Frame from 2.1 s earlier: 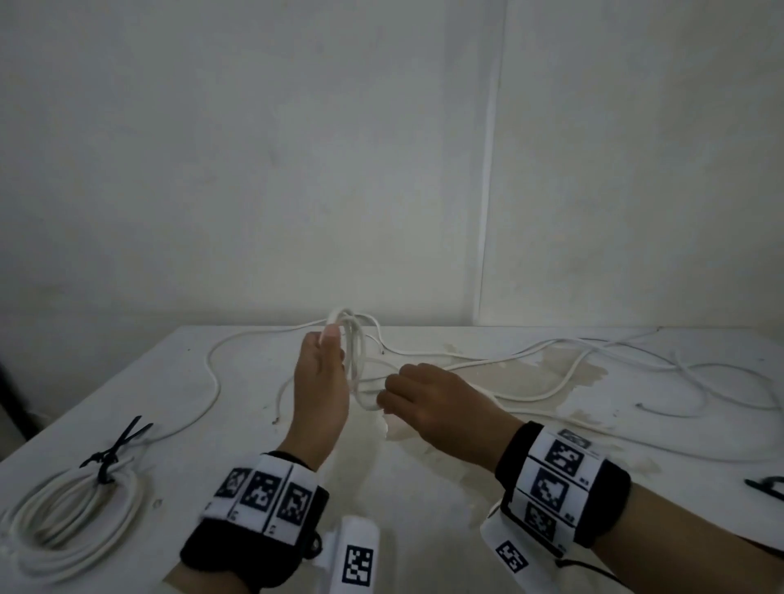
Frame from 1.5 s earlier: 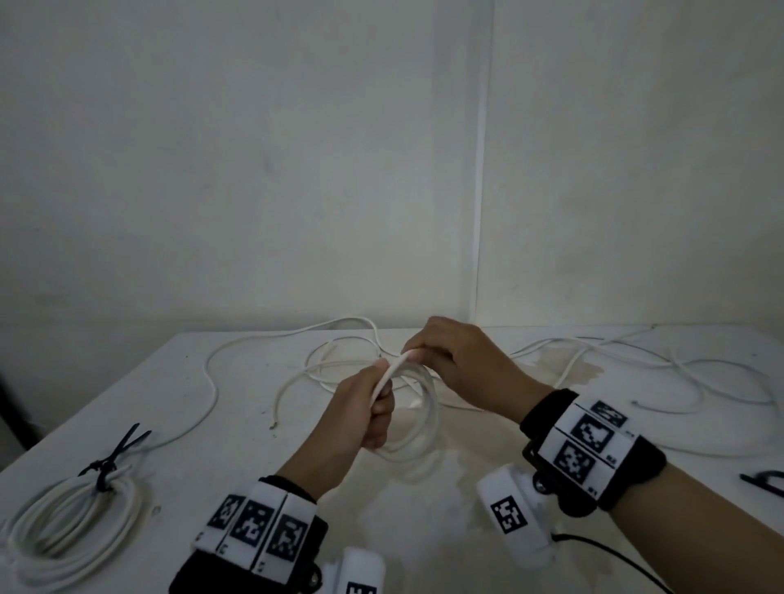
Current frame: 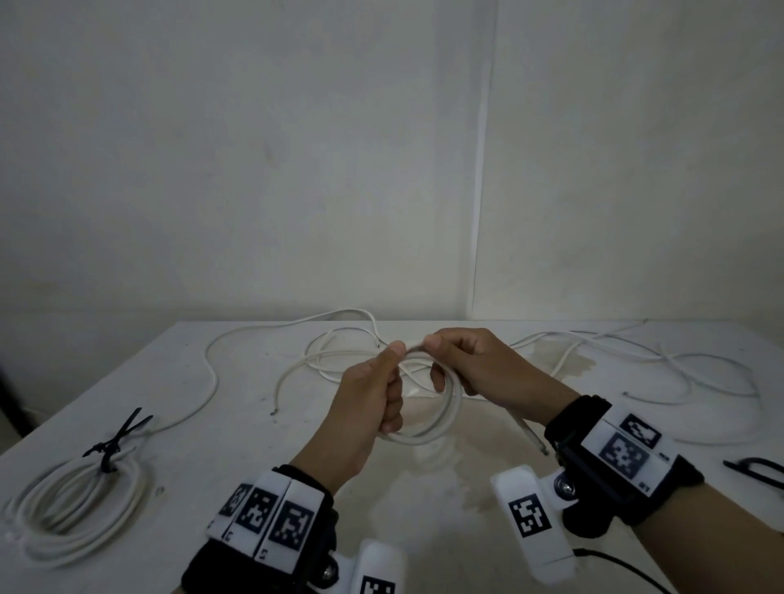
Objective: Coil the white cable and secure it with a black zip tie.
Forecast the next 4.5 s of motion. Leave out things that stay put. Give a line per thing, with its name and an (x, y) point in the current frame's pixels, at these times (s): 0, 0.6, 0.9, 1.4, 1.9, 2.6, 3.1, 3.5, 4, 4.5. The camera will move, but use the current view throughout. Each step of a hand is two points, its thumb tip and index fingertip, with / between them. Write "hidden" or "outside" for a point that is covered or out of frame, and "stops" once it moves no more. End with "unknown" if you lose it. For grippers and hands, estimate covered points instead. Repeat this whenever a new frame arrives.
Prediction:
white cable: (424, 397) (422, 390) (424, 393) (398, 379) (388, 380) (404, 387) (408, 388) (412, 389) (405, 395) (409, 369)
left hand: (403, 341)/(380, 377) (391, 339)/(386, 380) (397, 343)/(399, 383) (359, 334)/(358, 371) (347, 336)/(346, 373) (364, 342)/(368, 381) (368, 342)/(365, 383) (376, 345)/(371, 387) (363, 346)/(362, 384) (363, 337)/(389, 374)
right hand: (423, 335)/(420, 369) (422, 344)/(425, 365) (426, 342)/(425, 358) (450, 348)/(431, 351) (440, 371)/(436, 372) (416, 377)/(403, 382) (409, 375)/(414, 380) (410, 405)/(414, 396) (418, 434)/(417, 408) (431, 348)/(420, 346)

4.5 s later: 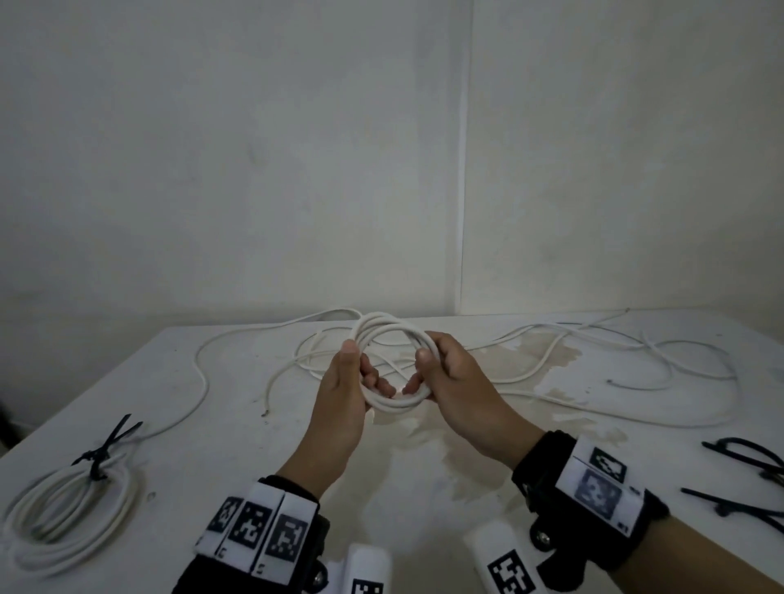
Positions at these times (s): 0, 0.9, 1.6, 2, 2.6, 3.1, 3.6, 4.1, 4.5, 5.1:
white cable: (394, 364) (406, 428) (414, 423) (416, 409) (441, 418) (423, 384) (421, 394) (432, 395) (439, 389) (439, 393)
left hand: (348, 335)/(374, 370) (405, 363)/(389, 394) (400, 353)/(408, 401) (387, 350)/(384, 390) (413, 354)/(410, 391) (382, 336)/(388, 374) (385, 347)/(386, 386) (397, 346)/(397, 388) (407, 340)/(410, 382) (407, 345)/(408, 386)
right hand: (415, 343)/(404, 342) (404, 373)/(385, 366) (409, 360)/(395, 371) (425, 355)/(414, 379) (435, 353)/(411, 354) (462, 379)/(450, 390) (447, 366)/(434, 402) (445, 367)/(430, 384) (451, 359)/(441, 381) (451, 361)/(440, 372)

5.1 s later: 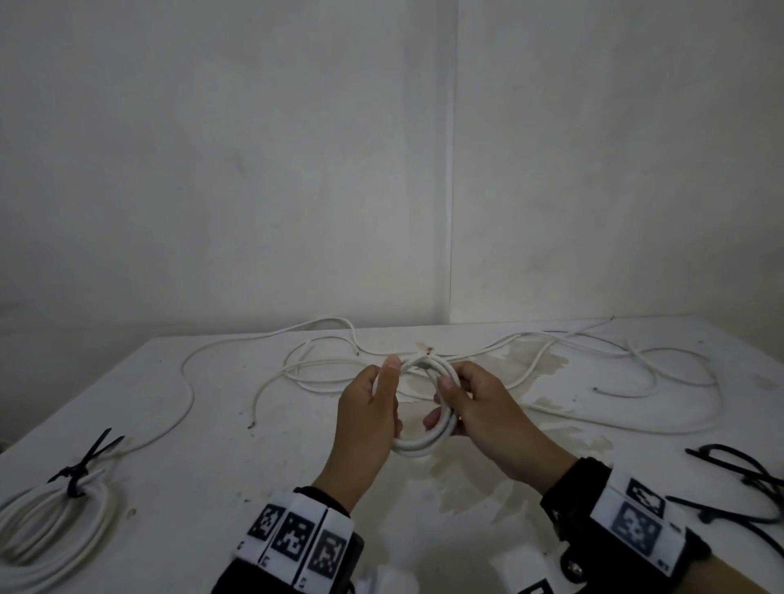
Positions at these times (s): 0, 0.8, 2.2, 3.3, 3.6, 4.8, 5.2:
white cable: (425, 404) (436, 439) (590, 447) (477, 439) (462, 430) (452, 436) (448, 439)
black zip tie: (747, 525) (747, 525) outside (498, 421) (491, 429) (451, 393) (448, 391)
left hand: (393, 356)/(394, 398) (407, 384)/(425, 421) (561, 393)/(567, 424) (463, 385)/(463, 422) (442, 377)/(461, 376) (422, 371)/(449, 380) (422, 369)/(447, 377)
right hand: (437, 372)/(426, 382) (435, 381)/(416, 370) (752, 539)/outside (479, 407)/(505, 407) (466, 405)/(494, 411) (449, 388)/(465, 419) (450, 396)/(462, 425)

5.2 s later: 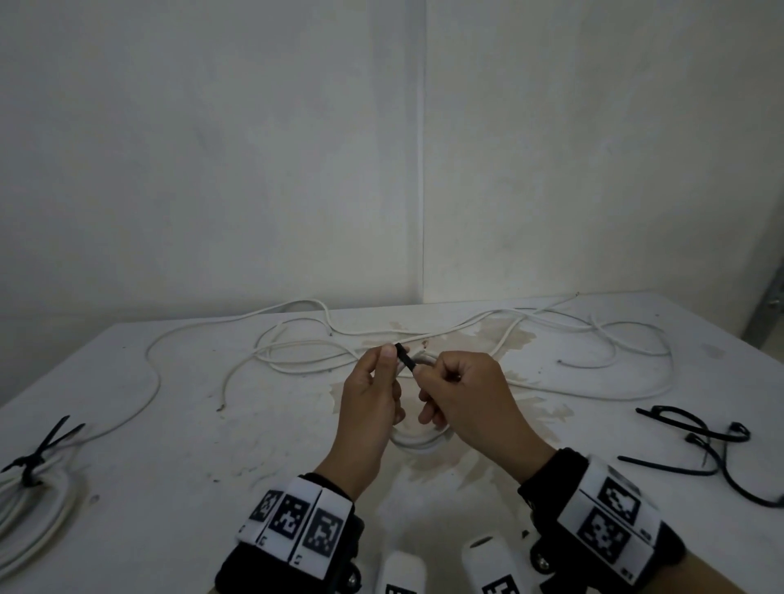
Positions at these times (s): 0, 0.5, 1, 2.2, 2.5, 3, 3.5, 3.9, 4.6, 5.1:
white cable: (414, 410) (417, 404) (418, 405) (417, 411) (420, 416) (418, 409) (421, 413) (418, 415) (345, 406) (299, 414)
black zip tie: (407, 360) (406, 359) (406, 356) (407, 360) (412, 365) (420, 337) (428, 327) (410, 330) (340, 337) (288, 344)
left hand: (388, 344)/(413, 351) (391, 344)/(416, 349) (392, 347)/(416, 348) (398, 352)/(414, 354) (405, 344)/(421, 361) (415, 340)/(424, 350) (423, 346)/(428, 362) (404, 342)/(414, 359) (307, 386)/(323, 397) (255, 399)/(271, 414)
right hand: (416, 369)/(427, 396) (417, 364)/(431, 393) (414, 361)/(426, 393) (415, 328)/(404, 347) (402, 334)/(399, 350) (413, 307)/(413, 324) (413, 300)/(424, 313) (400, 313)/(404, 325) (355, 342)/(333, 362) (305, 346)/(282, 369)

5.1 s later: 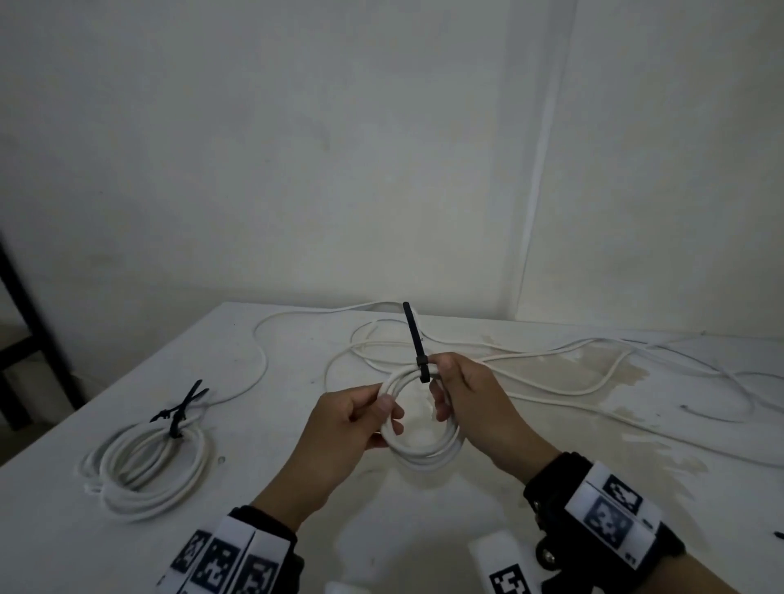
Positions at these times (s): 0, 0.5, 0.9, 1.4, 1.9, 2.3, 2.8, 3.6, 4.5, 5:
white cable: (421, 416) (340, 438) (215, 468) (213, 465) (193, 464) stops
black zip tie: (418, 345) (342, 367) (219, 406) (221, 415) stops
white cable: (392, 344) (392, 344) (392, 344) (392, 344) (392, 344) (392, 344) (423, 358) (439, 384) (455, 368) (471, 366)
left hand: (389, 395)/(405, 413) (302, 407)/(315, 416) (170, 438)/(186, 448) (178, 430)/(186, 438) (312, 385)/(305, 373) (346, 374)/(328, 370) (339, 373)/(333, 374) (400, 312)/(414, 315) (464, 320)/(460, 344) (480, 340)/(477, 369)
right hand: (437, 351)/(415, 369) (361, 370)/(335, 373) (352, 379)/(344, 383) (381, 388)/(376, 402) (454, 399)/(461, 387) (477, 402)/(482, 382) (491, 398)/(491, 399) (504, 354)/(493, 351) (469, 304)/(467, 311) (511, 279)/(505, 286)

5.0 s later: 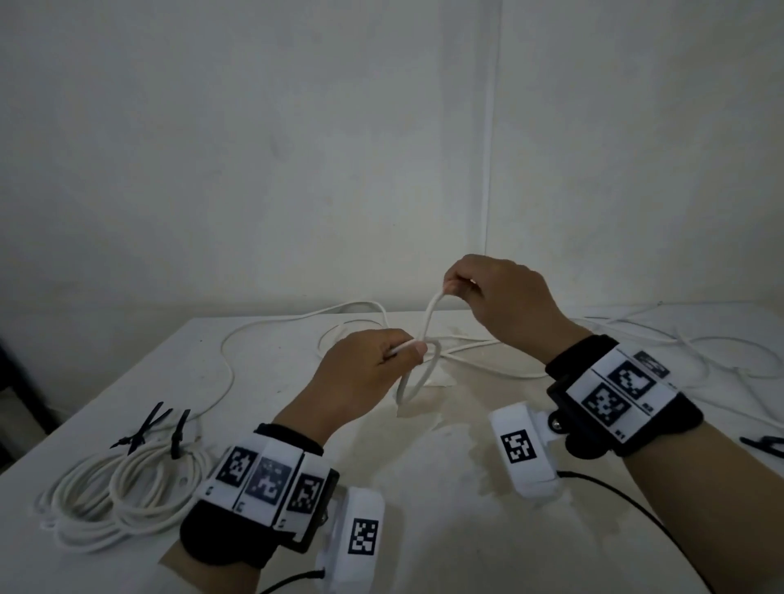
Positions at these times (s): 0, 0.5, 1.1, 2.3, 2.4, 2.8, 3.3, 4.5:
white cable: (421, 361) (419, 354) (425, 334) (440, 327) (440, 329) (433, 322) (429, 327) (455, 324)
left hand: (419, 336)/(419, 365) (400, 305)/(411, 334) (404, 305)/(403, 313) (432, 299)/(425, 302) (430, 302)/(425, 302) (431, 298)/(426, 305) (430, 306)/(434, 313) (408, 312)/(426, 313)
right hand: (446, 273)/(444, 279) (428, 302)/(417, 321) (433, 302)/(428, 311) (455, 289)/(449, 298) (456, 289)/(450, 298) (457, 289)/(454, 302) (459, 299)/(458, 302) (476, 291)/(476, 301)

